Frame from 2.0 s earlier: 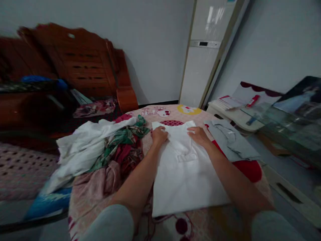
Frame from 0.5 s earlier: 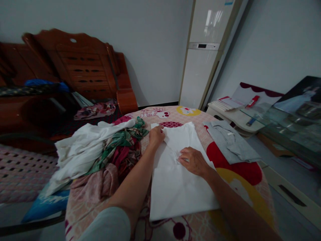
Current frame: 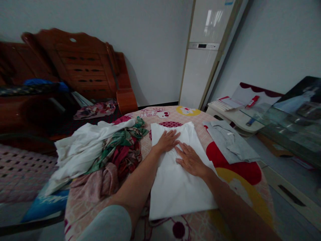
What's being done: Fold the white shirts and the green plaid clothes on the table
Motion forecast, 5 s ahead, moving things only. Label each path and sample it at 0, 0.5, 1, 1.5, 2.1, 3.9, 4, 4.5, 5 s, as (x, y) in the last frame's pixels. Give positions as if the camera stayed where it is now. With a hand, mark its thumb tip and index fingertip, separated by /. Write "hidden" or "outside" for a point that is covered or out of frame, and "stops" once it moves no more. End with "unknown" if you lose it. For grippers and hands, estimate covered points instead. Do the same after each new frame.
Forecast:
left hand: (177, 141)/(180, 134) (153, 126)/(154, 123) (164, 136)/(165, 134) (169, 137)/(170, 137) (184, 128)/(185, 125) (189, 119)/(191, 116) (194, 124)/(196, 121) (185, 117)/(185, 114) (155, 128)/(157, 128)
right hand: (177, 160)/(175, 147) (177, 161)/(175, 148) (177, 160)/(175, 148) (177, 160)/(175, 148) (175, 159)/(174, 147) (186, 151)/(181, 150) (186, 150)/(181, 151) (185, 150)/(182, 152) (177, 155)/(176, 156)

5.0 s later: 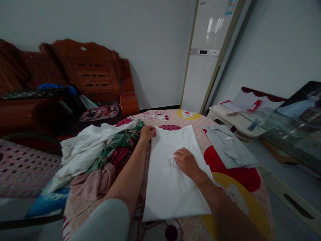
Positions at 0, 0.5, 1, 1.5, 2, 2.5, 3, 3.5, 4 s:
left hand: (155, 131)/(156, 131) (164, 137)/(165, 136) (184, 141)/(184, 143) (176, 140)/(179, 139) (178, 141)/(180, 140) (178, 142)/(181, 141) (178, 141)/(181, 140) (174, 138)/(177, 137) (168, 137)/(170, 134)
right hand: (175, 158)/(173, 159) (186, 147)/(185, 150) (180, 147)/(183, 149) unknown

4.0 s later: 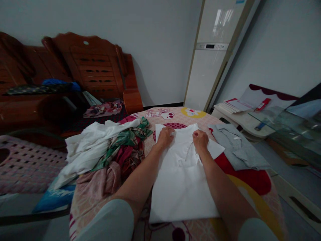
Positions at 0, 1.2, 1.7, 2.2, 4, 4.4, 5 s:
left hand: (173, 136)/(175, 133) (183, 160)/(185, 160) (190, 148)/(192, 140) (193, 151)/(193, 140) unknown
right hand: (194, 135)/(192, 135) (195, 137)/(194, 138) (212, 137)/(210, 134) (209, 138)/(208, 138) (185, 140)/(185, 132) (184, 153)/(181, 155) (181, 158)/(180, 159)

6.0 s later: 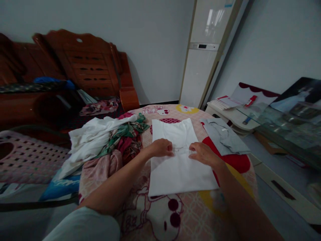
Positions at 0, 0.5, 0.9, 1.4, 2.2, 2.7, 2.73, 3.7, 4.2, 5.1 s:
white T-shirt with black lettering: (180, 155) (180, 154) (180, 154) (177, 149) (175, 143) stops
left hand: (173, 154)/(170, 151) (172, 160)/(170, 155) (171, 158)/(173, 155) (166, 132)/(170, 129) (172, 134)/(174, 128) (160, 135)/(162, 129) (159, 135)/(161, 130) (157, 155)/(155, 145) (157, 156)/(154, 143) (166, 163)/(169, 149)
right hand: (190, 156)/(189, 151) (190, 159)/(190, 156) (191, 156)/(187, 155) (189, 130)/(182, 129) (178, 132)/(176, 128) (194, 136)/(191, 133) (196, 137)/(193, 135) (201, 153)/(208, 159) (200, 154)/(206, 158) (194, 157)/(190, 150)

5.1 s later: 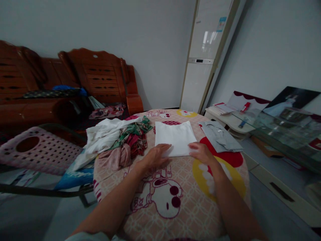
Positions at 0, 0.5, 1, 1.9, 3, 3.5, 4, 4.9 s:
white T-shirt with black lettering: (176, 139) (176, 139) (176, 143) (177, 146) (176, 134) (176, 135) (179, 136) (178, 153)
left hand: (168, 158)/(171, 146) (157, 154)/(166, 148) (159, 158)/(160, 160) (155, 153)/(161, 153) (158, 131)/(157, 129) (158, 132)/(157, 131) (158, 130)/(161, 133) (164, 136)/(164, 134)
right hand: (193, 153)/(189, 147) (198, 152)/(191, 148) (202, 154)/(198, 154) (201, 152)/(198, 149) (194, 133)/(193, 129) (194, 135)/(192, 131) (203, 132)/(201, 131) (191, 136)/(192, 136)

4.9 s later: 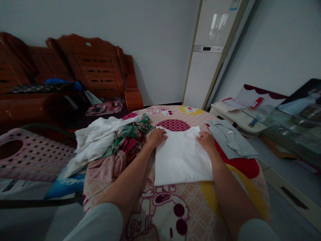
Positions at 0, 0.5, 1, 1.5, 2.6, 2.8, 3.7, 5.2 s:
white T-shirt with black lettering: (182, 157) (182, 157) (182, 151) (181, 150) (182, 153) stops
left hand: (166, 137)/(166, 134) (167, 136)/(169, 133) (167, 130)/(168, 125) (164, 151)/(167, 145) (164, 171)/(166, 162) (162, 173)/(165, 167) (160, 181)/(161, 177) (160, 134)/(156, 130)
right hand: (197, 137)/(198, 137) (199, 135)/(199, 135) (198, 129)/(196, 126) (204, 149)/(202, 144) (213, 166)/(211, 162) (215, 169)/(213, 166) (213, 169)/(211, 166) (198, 136)/(198, 133)

